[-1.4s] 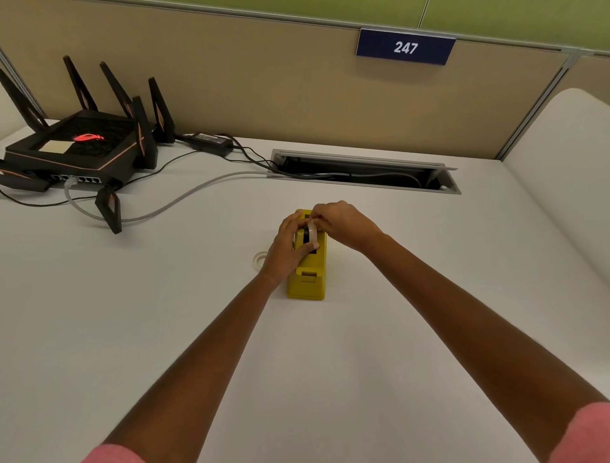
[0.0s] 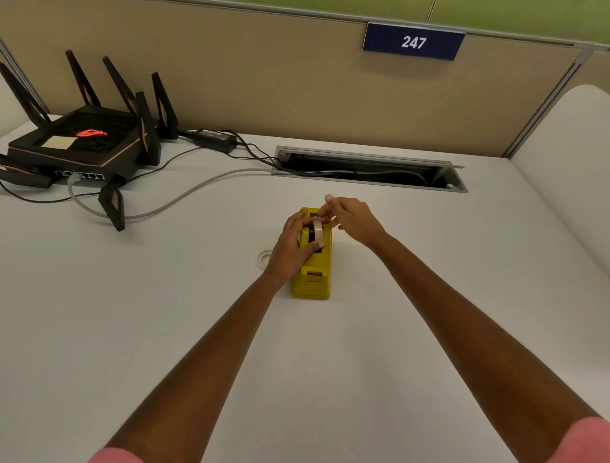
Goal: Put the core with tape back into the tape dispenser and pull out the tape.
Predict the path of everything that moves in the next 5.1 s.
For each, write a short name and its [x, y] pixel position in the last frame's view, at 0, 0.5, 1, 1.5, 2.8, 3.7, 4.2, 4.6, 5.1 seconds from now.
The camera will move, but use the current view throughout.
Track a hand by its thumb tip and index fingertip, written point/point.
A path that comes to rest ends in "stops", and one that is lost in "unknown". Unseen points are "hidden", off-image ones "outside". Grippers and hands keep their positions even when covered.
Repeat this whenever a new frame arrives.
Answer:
left hand: [322, 240]/[308, 212] [322, 240]/[309, 214] [300, 243]/[294, 222] [312, 282]/[298, 257] [312, 282]/[297, 257] [311, 283]/[295, 256] [310, 283]/[296, 257] [308, 282]/[298, 257] [301, 278]/[296, 257]
right hand: [326, 198]/[319, 214] [316, 213]/[318, 217] [320, 219]/[321, 222] [325, 234]/[321, 236] [323, 260]/[324, 261] [316, 291]/[321, 287] [313, 303]/[318, 299] [311, 301]/[316, 296] [314, 312]/[316, 311]

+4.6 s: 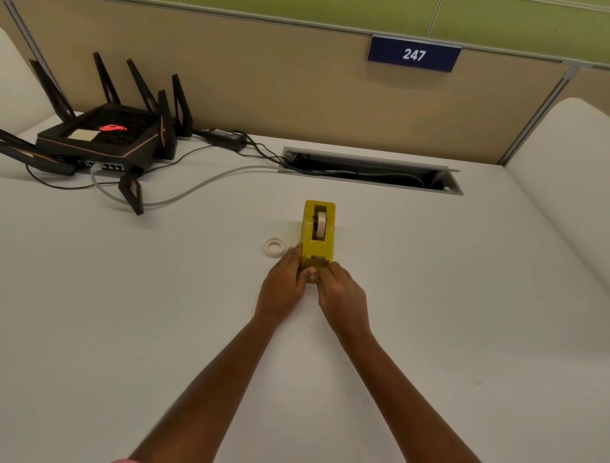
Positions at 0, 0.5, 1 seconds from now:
left hand: [311, 267]/[302, 245] [305, 262]/[301, 245] [299, 263]/[299, 248]
right hand: [314, 283]/[319, 279] [316, 295]/[318, 293] [320, 295]/[320, 290]

